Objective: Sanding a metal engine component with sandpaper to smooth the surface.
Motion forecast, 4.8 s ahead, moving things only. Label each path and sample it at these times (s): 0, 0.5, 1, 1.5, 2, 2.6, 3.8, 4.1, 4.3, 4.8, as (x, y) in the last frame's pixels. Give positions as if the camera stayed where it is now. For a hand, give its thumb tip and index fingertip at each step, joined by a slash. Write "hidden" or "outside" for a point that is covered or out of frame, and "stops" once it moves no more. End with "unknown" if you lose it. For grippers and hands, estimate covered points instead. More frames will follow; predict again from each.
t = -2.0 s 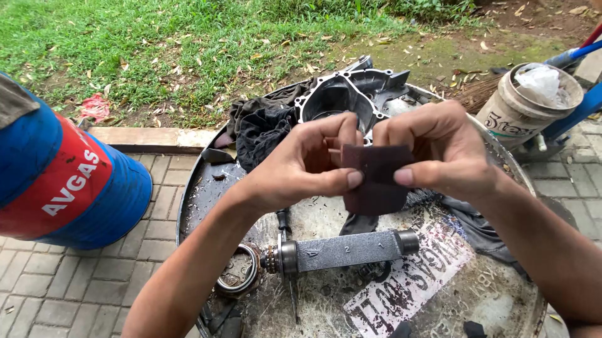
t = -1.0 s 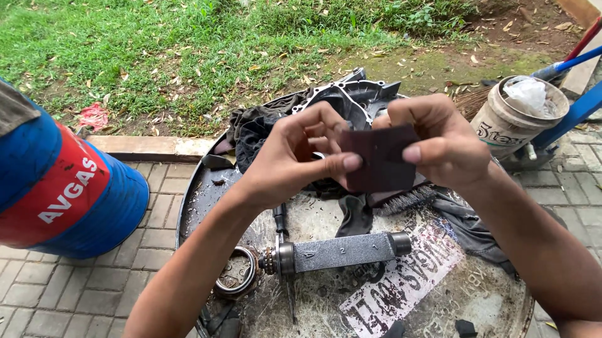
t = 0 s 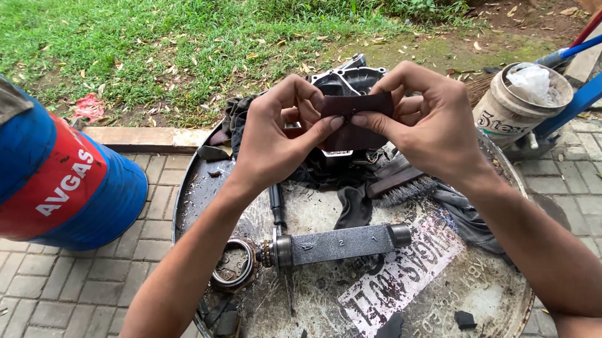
dark brown sandpaper piece: (356, 120) (356, 114) (356, 118) (359, 115) (360, 132) (325, 237) (322, 229) (322, 236) stops
left hand: (341, 121)/(321, 110) (334, 115)/(319, 105) (337, 115)/(323, 111) (327, 114)/(322, 108) (333, 129)/(328, 119) (290, 253)/(295, 236) (315, 272)/(302, 240) (312, 268)/(302, 239) stops
right hand: (353, 120)/(373, 99) (360, 122)/(378, 109) (356, 130)/(387, 126) (346, 124)/(340, 99) (342, 141)/(341, 123) (345, 257)/(325, 253) (340, 256)/(321, 249) (327, 273)/(322, 260) (326, 259)/(322, 245) (328, 262)/(319, 246)

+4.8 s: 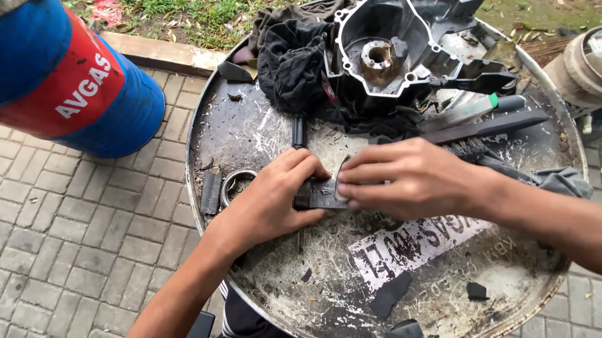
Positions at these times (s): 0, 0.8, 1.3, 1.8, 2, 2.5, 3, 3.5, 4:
dark brown sandpaper piece: (344, 180) (352, 182) (348, 178) (336, 189) (323, 192) (319, 190) (318, 182) (323, 173) (315, 195)
left hand: (324, 214)/(323, 181) (325, 217)/(323, 183) (324, 215)/(324, 181) (327, 218)/(323, 178) (320, 218)/(315, 175) (313, 219)/(300, 180) (318, 216)/(302, 182) (325, 240)/(303, 184) (316, 260)/(298, 184)
right hand: (348, 210)/(341, 192) (354, 207)/(347, 198) (352, 204)/(344, 189) (340, 212)/(335, 204) (334, 217)/(322, 209) (337, 205)/(317, 209) (328, 196)/(319, 194) (332, 197)/(316, 196) (317, 218)/(316, 214)

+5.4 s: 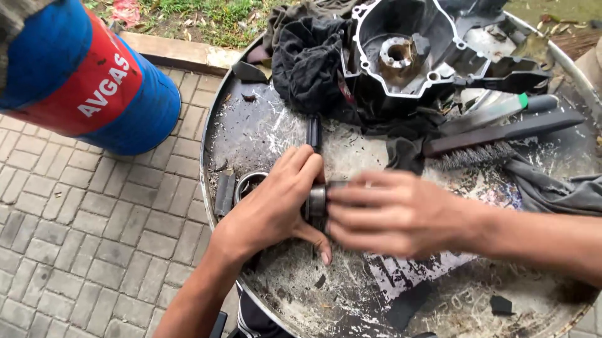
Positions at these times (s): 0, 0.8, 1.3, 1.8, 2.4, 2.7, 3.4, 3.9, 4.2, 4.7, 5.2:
dark brown sandpaper piece: (337, 199) (338, 181) (340, 176) (340, 177) (337, 183) (343, 170) (346, 167) (342, 180) (339, 187) (355, 178) (353, 172)
right hand: (333, 225)/(328, 229) (345, 202)/(336, 209) (348, 199)/(336, 199) (344, 200)/(335, 203) (346, 214)/(333, 217) (353, 193)/(336, 195) (349, 187)/(336, 185) (353, 188)/(345, 184) (351, 194)/(338, 190) (365, 198)/(354, 204) (355, 207)/(345, 205)

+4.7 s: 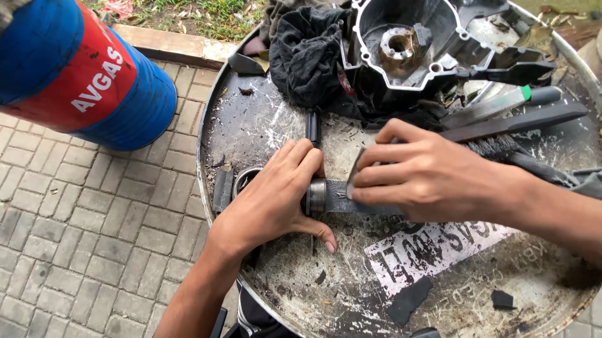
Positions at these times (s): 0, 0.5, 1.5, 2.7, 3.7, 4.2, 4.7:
dark brown sandpaper piece: (357, 172) (355, 166) (344, 185) (350, 179) (345, 183) (358, 148) (350, 187)
right hand: (366, 192)/(355, 199) (356, 201)/(346, 199) (345, 206)/(338, 217) (345, 192)/(342, 204) (353, 209)/(340, 213) (374, 167)/(353, 164) (358, 203)/(350, 206)

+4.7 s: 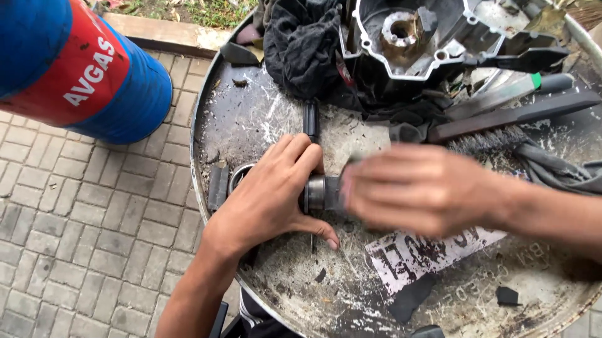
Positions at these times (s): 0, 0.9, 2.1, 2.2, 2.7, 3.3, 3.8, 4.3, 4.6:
dark brown sandpaper piece: (349, 184) (345, 193) (344, 182) (341, 180) (337, 173) (336, 188) (337, 188) (336, 187) (335, 184)
right hand: (357, 201)/(349, 204) (348, 242)/(343, 231) (353, 220)/(341, 222) (352, 201)/(337, 205) (348, 196)/(336, 197) (329, 228)/(334, 225) (332, 236)/(332, 223) (331, 230)/(331, 225) (338, 206)/(331, 210)

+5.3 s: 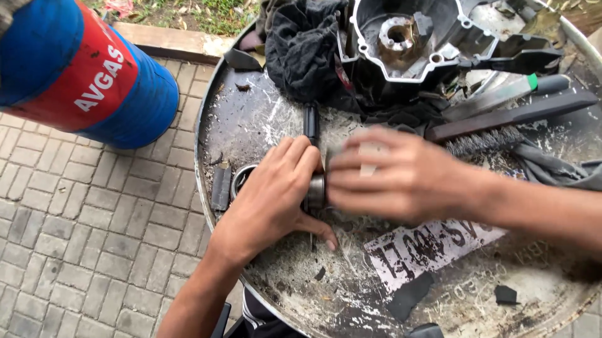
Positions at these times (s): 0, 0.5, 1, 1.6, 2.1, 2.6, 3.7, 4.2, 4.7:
dark brown sandpaper piece: (334, 169) (341, 172) (336, 176) (335, 164) (335, 166) (334, 188) (365, 114) (399, 89) (432, 51)
left hand: (337, 247)/(315, 175) (340, 246)/(314, 177) (338, 248)/(315, 177) (337, 246)/(317, 175) (338, 247)/(318, 176) (334, 247)/(314, 175) (350, 239)/(317, 178) (408, 223)/(418, 167) (417, 220)/(421, 171)
right hand: (338, 194)/(329, 199) (350, 190)/(337, 187) (342, 194)/(334, 202) (346, 194)/(333, 196) (343, 198)/(334, 196) (336, 212)/(333, 218) (386, 117)/(363, 125) (417, 89)/(399, 85) (435, 46)/(431, 40)

